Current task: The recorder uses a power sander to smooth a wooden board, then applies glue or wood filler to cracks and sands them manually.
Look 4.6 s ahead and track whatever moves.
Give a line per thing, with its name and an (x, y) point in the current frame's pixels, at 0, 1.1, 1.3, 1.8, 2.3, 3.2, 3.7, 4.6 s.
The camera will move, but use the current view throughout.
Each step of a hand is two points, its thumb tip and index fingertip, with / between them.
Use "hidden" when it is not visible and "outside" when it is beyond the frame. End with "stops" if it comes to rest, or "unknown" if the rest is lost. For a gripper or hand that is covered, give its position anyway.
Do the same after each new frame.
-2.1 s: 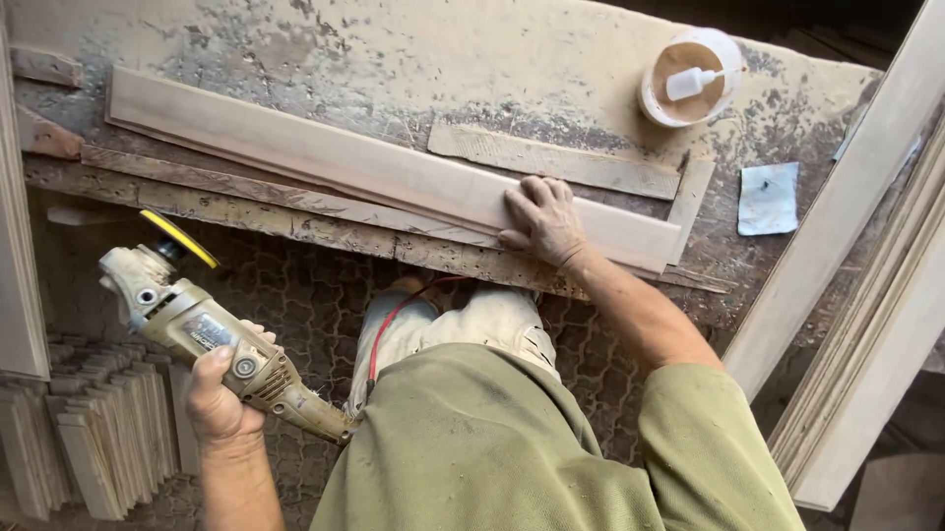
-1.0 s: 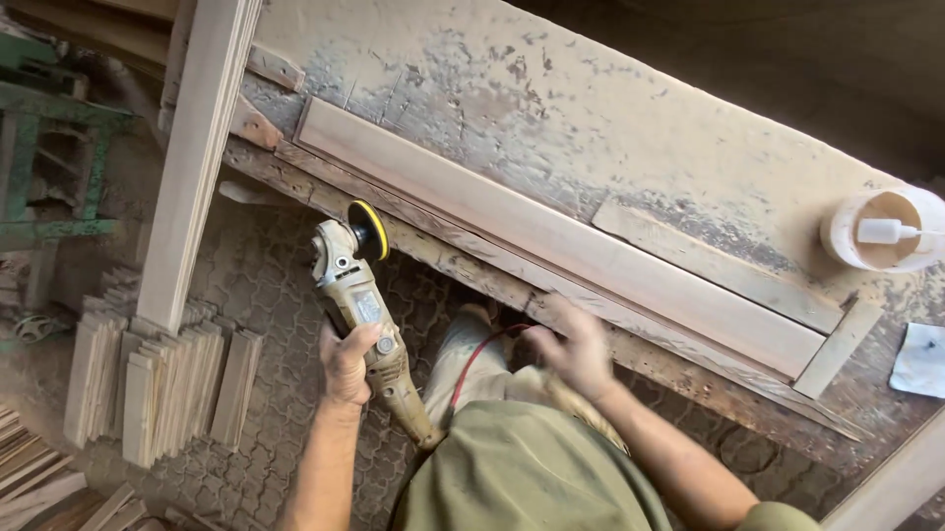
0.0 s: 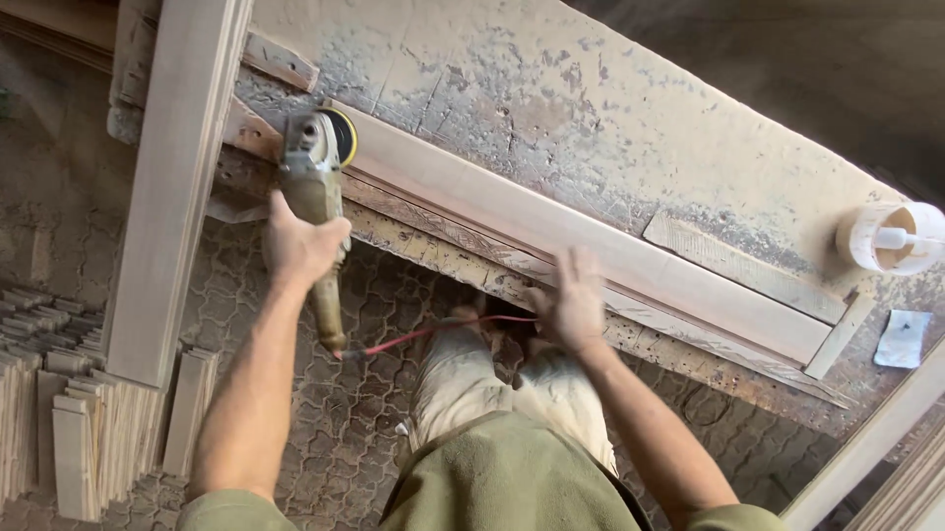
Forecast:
angle sander with yellow disc: (314, 207) (710, 347) (771, 358) (699, 343) (698, 332) (438, 265) (730, 355) (403, 237)
left hand: (342, 228)/(307, 196) (725, 374)/(696, 317) (777, 386)/(755, 335) (713, 370)/(682, 322) (696, 363)/(669, 319) (459, 283)/(417, 253) (741, 386)/(710, 330) (424, 260)/(372, 233)
right hand: (526, 290)/(554, 250) (736, 377)/(803, 367) (734, 373)/(801, 363) (739, 376)/(811, 369) (755, 384)/(818, 366) (810, 362)/(844, 369) (775, 378)/(821, 376) (804, 372)/(845, 378)

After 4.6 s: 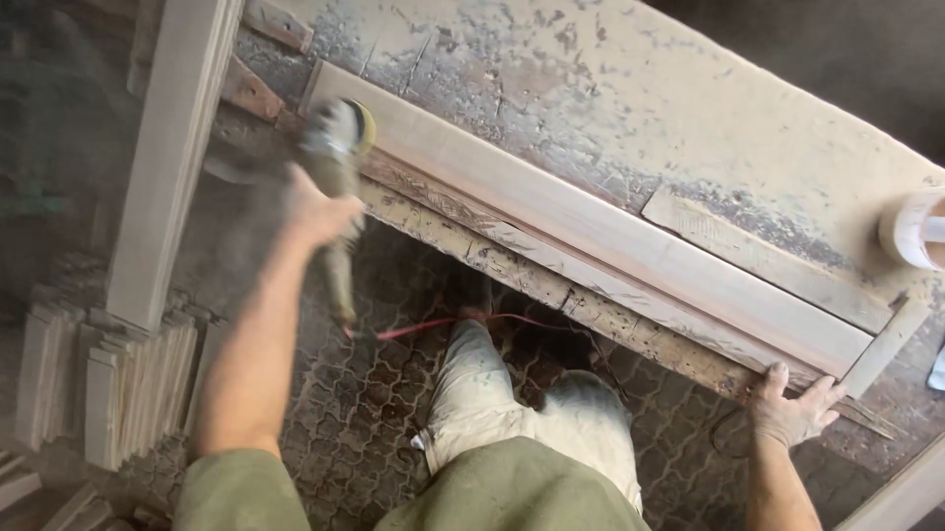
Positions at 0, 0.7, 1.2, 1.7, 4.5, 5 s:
angle sander with yellow disc: (334, 184) (614, 332) (710, 325) (320, 147) hidden hidden
left hand: (351, 208)/(305, 179) (618, 368)/(588, 306) (689, 350)/(678, 307) (338, 169)/(291, 138) unknown
right hand: (780, 368)/(830, 379) (747, 382)/(810, 386) (729, 428)/(764, 416) (611, 365)/(638, 343) (283, 130)/(308, 146) (598, 402)/(599, 404)

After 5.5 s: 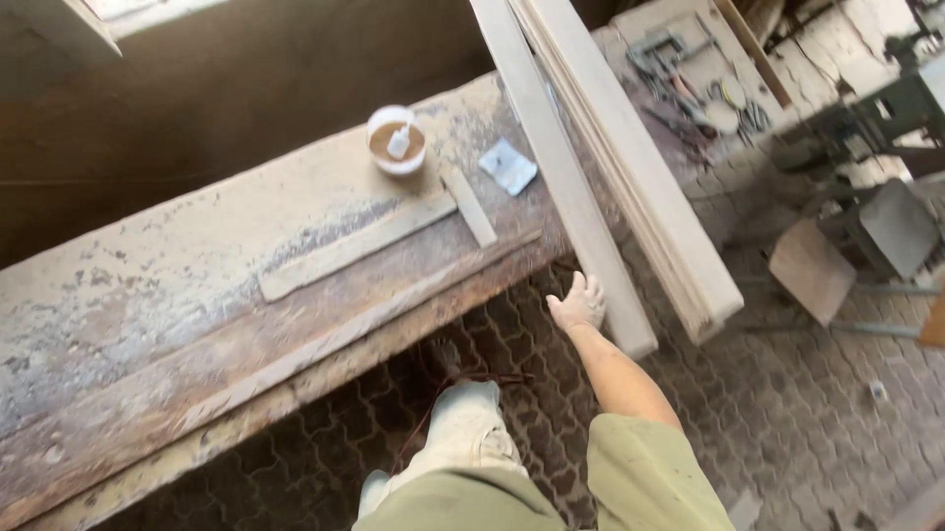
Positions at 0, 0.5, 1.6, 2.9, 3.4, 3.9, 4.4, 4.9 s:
angle sander with yellow disc: hidden (309, 527) outside outside outside (199, 422) (393, 311) (172, 452)
long pale wooden board: (543, 133) (544, 149) (178, 385) (157, 391) (143, 389) stops
right hand: (550, 299)/(577, 275) (571, 296)/(598, 257) (343, 345)/(314, 314) (406, 315)/(399, 283) (419, 322)/(423, 286) (414, 339)/(421, 297) (436, 324)/(457, 275) (446, 295)/(473, 264)

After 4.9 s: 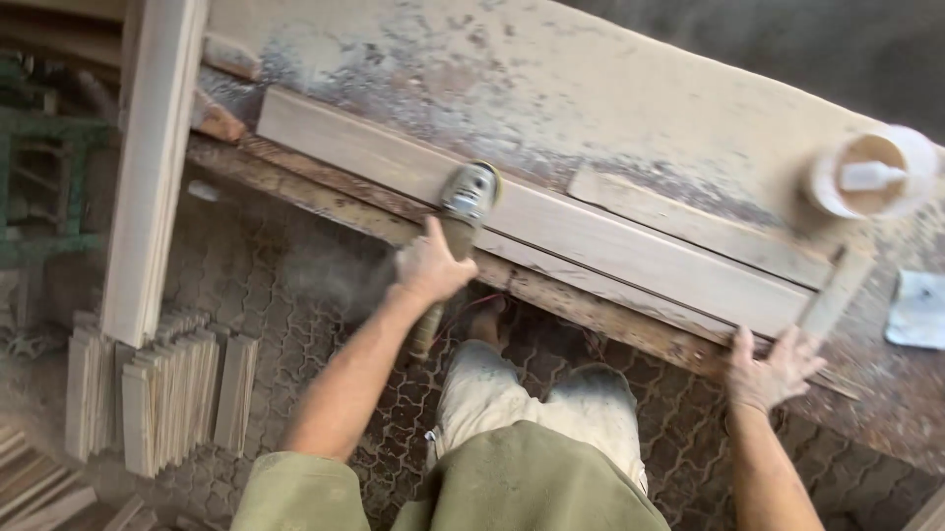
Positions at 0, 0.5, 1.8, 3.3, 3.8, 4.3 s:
angle sander with yellow disc: (455, 239) (264, 183) (505, 261) (629, 315) (296, 214) (405, 242)
left hand: (467, 262)/(431, 222) (286, 194)/(243, 181) (507, 288)/(477, 249) (615, 351)/(592, 295) (313, 228)/(277, 212) (408, 268)/(377, 227)
right hand: (746, 328)/(797, 325) (751, 324)/(801, 318) (785, 320)/(837, 319) (763, 314)/(824, 314) (800, 319)/(855, 323) (798, 319)/(857, 333)

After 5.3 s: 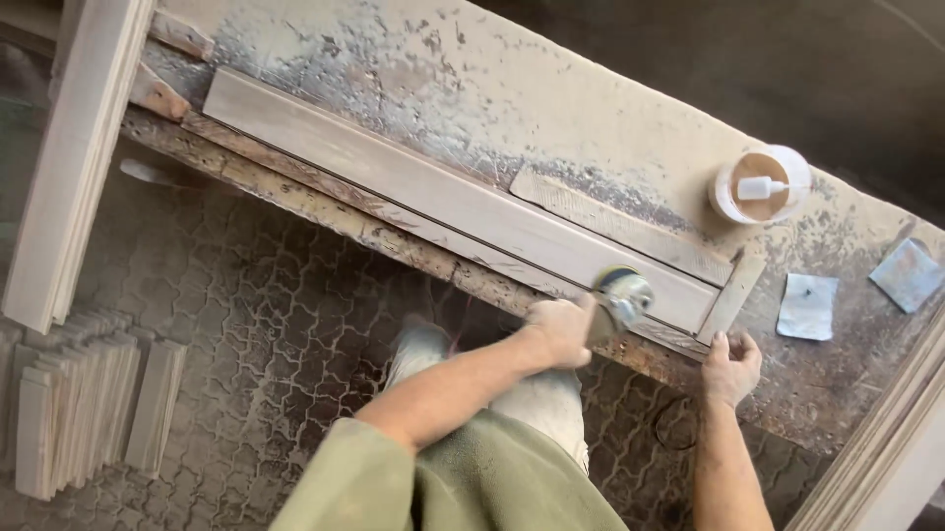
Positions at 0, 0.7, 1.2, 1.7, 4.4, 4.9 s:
angle sander with yellow disc: (602, 317) (250, 171) (316, 284) (762, 403) (845, 444) (845, 444)
long pale wooden board: (901, 450) (901, 450) (901, 450) (901, 450) (901, 450) outside
left hand: (579, 350)/(569, 307) (266, 190)/(260, 182) (306, 300)/(348, 264) (598, 309)/(590, 257) unknown
right hand: (716, 332)/(743, 334) (386, 303)/(397, 281) (366, 369)/(385, 330) (627, 437)/(629, 438) (567, 487)/(572, 492) (770, 482)/(826, 511)

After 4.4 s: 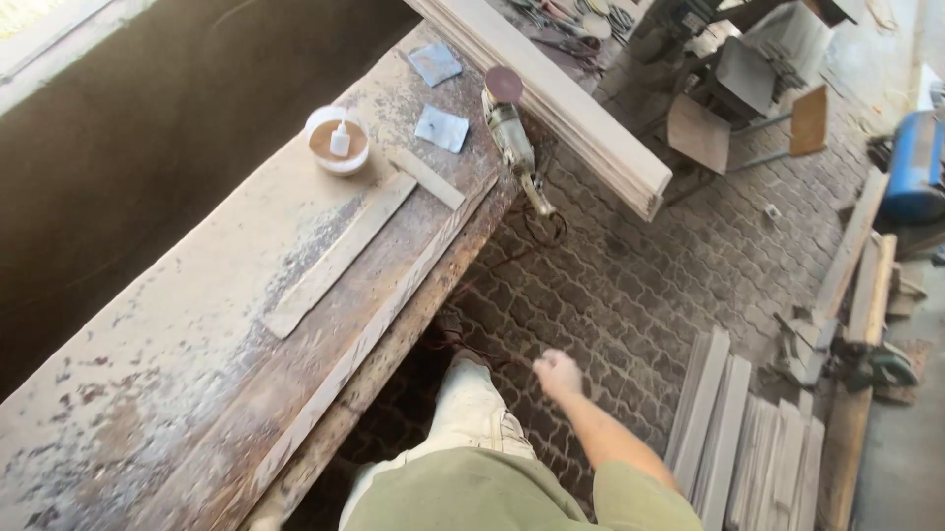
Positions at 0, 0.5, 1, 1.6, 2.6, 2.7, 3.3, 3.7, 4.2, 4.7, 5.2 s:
long pale wooden board: (532, 74) (491, 73) (497, 79) (481, 62) (166, 525) (174, 491) (198, 457) (226, 424) (217, 436) stops
small white glue bottle: (340, 140) (340, 140) (340, 140) (340, 140) (340, 140) (340, 140) (340, 140) (340, 140) (340, 140) (288, 177) (359, 250)
right hand: (534, 365)/(543, 358) (542, 206)/(567, 171) (547, 201)/(570, 150) (605, 185)/(625, 135) (358, 338)/(345, 332) (367, 344)/(341, 329) (379, 297)/(367, 291) (372, 306)/(368, 296) (304, 165)/(280, 146) (299, 168)/(304, 157) (349, 253)/(350, 246)

